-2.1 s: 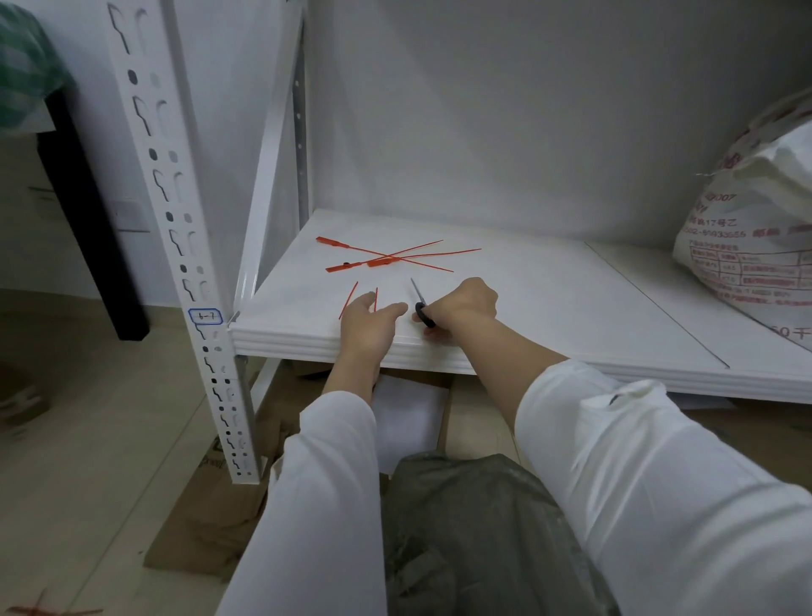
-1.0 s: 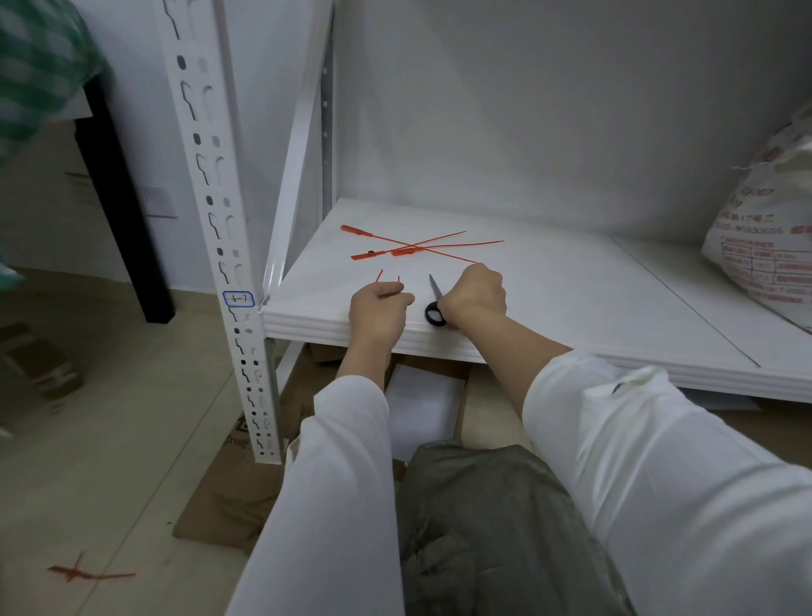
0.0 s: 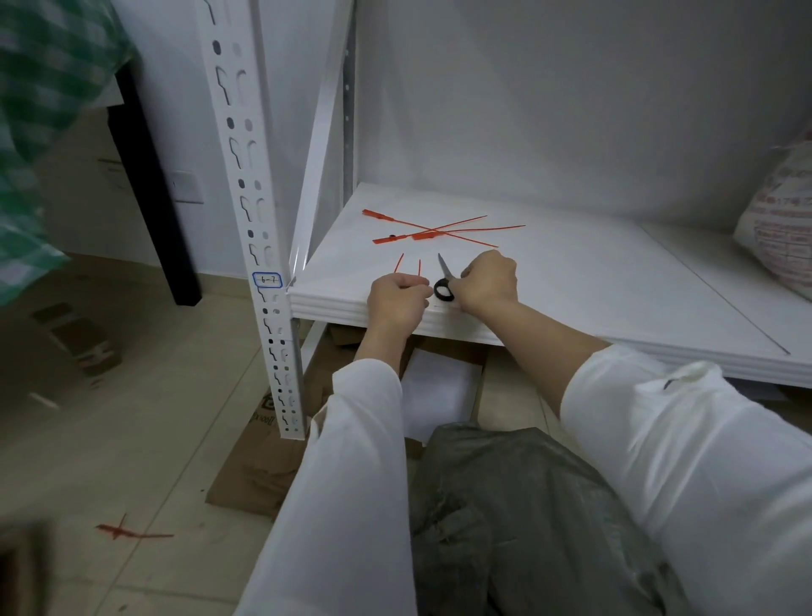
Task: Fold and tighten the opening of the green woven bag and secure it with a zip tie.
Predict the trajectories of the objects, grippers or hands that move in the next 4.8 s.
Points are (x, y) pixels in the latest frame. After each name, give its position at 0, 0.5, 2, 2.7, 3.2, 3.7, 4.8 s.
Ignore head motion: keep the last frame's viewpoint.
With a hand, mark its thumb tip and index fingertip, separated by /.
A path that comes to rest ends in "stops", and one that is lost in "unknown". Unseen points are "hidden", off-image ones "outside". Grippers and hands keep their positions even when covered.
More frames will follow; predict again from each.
green woven bag: (520, 527) (520, 527) outside outside outside outside outside
left hand: (425, 287)/(425, 280) (537, 439)/(543, 433) outside outside outside outside outside
right hand: (453, 281)/(462, 285) (551, 465)/(546, 455) outside outside outside outside outside

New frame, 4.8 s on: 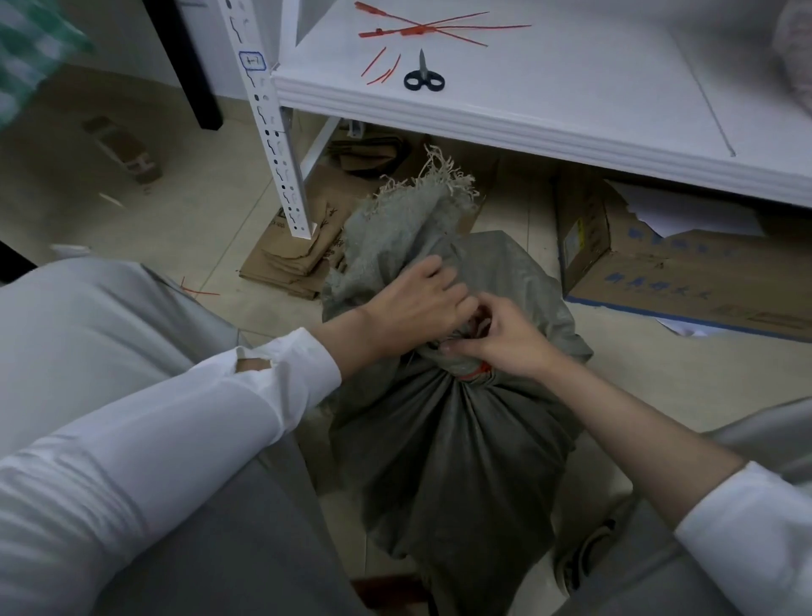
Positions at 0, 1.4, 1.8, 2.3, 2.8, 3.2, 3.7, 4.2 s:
green woven bag: (459, 400) (458, 403) (467, 427) (483, 422) (539, 412) (558, 406) (620, 392) outside
left hand: (445, 313)/(447, 307) (418, 387)/(415, 335) (426, 419)/(455, 296) (435, 383)/(465, 315) (488, 364)/(526, 294) (501, 340)/(552, 277) (491, 301)/(574, 230) outside
right hand: (440, 351)/(452, 320) (478, 373)/(464, 346) (504, 381)/(483, 366) (533, 379)/(504, 364) (618, 373)/(570, 343) (649, 336)/(609, 320) outside/(735, 222) outside

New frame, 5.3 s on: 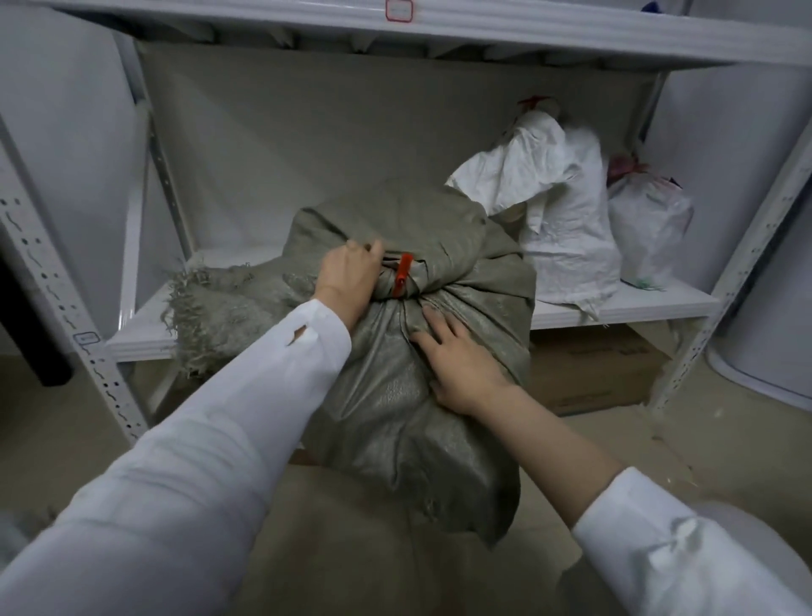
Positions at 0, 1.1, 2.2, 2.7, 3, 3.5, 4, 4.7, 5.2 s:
green woven bag: (412, 337) (414, 331) (396, 300) (410, 310) (417, 315) (414, 302) (398, 277) (402, 272) (389, 277)
left hand: (361, 253)/(370, 240) (383, 403)/(401, 293) (363, 296)/(369, 251) (378, 325)/(367, 281) (385, 341)/(370, 284) (393, 291)/(386, 286) (442, 324)/(404, 260) (419, 317)/(404, 260) (327, 302)/(327, 220)
right hand: (430, 378)/(413, 326) (431, 312)/(425, 304) (412, 249)/(402, 241) (401, 376)/(426, 277) (446, 349)/(482, 346) (490, 297)/(489, 310) (476, 249)/(478, 259) (404, 300)/(442, 252) (407, 348)/(411, 299)

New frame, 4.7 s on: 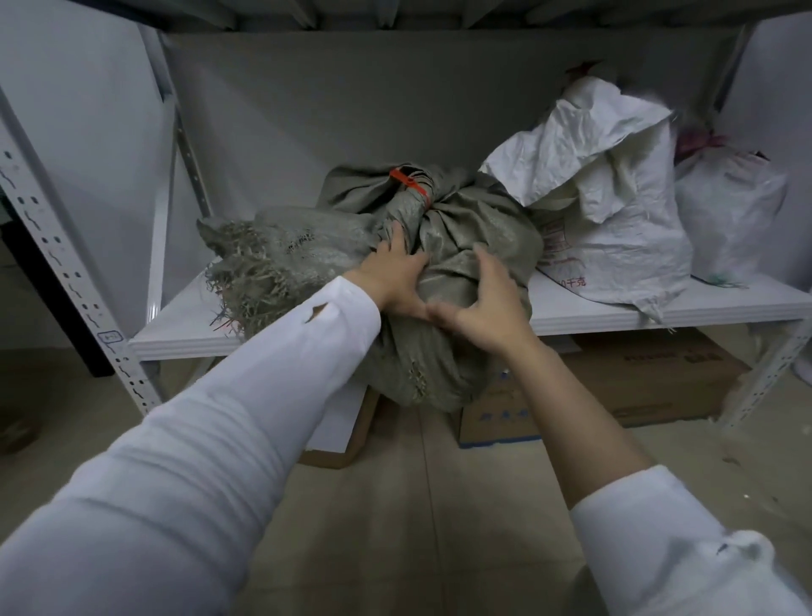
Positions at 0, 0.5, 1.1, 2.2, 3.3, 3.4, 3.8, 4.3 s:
green woven bag: (425, 269) (410, 274) (438, 262) (426, 249) (434, 238) (433, 239) (430, 247) (426, 246)
left hand: (444, 321)/(428, 255) (341, 303)/(340, 211) (455, 182)/(469, 172) (401, 265)/(403, 174) (462, 290)/(453, 193) (463, 293)/(453, 194) (421, 234)/(402, 155) (405, 244)/(380, 224)
right hand: (426, 302)/(472, 245) (429, 357)/(436, 300) (422, 354)/(450, 287) (446, 262)/(472, 226) (439, 249)/(478, 226) (440, 254)/(476, 227) (440, 260)/(476, 223) (431, 253)/(431, 186)

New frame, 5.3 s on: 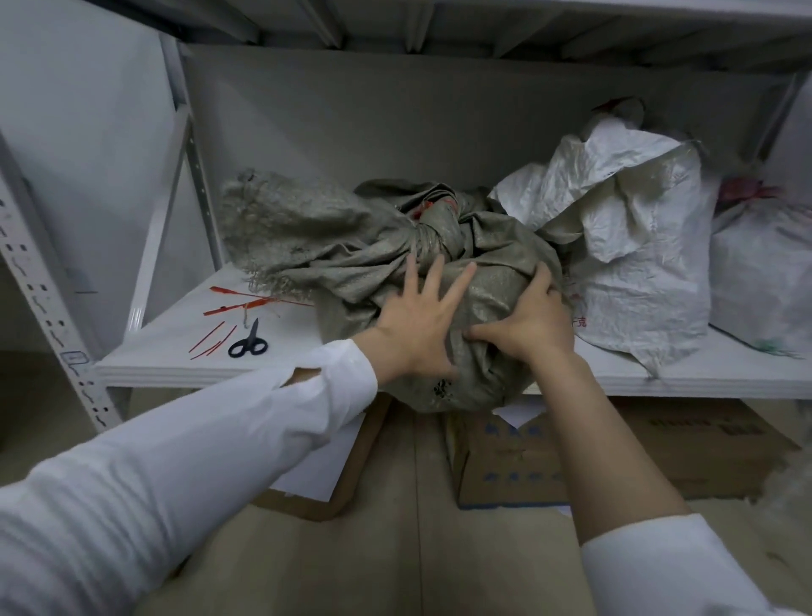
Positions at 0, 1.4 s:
green woven bag: (431, 290) (438, 270)
left hand: (467, 370)/(468, 259) (488, 331)/(451, 224)
right hand: (464, 330)/(542, 260) (486, 299)/(507, 308)

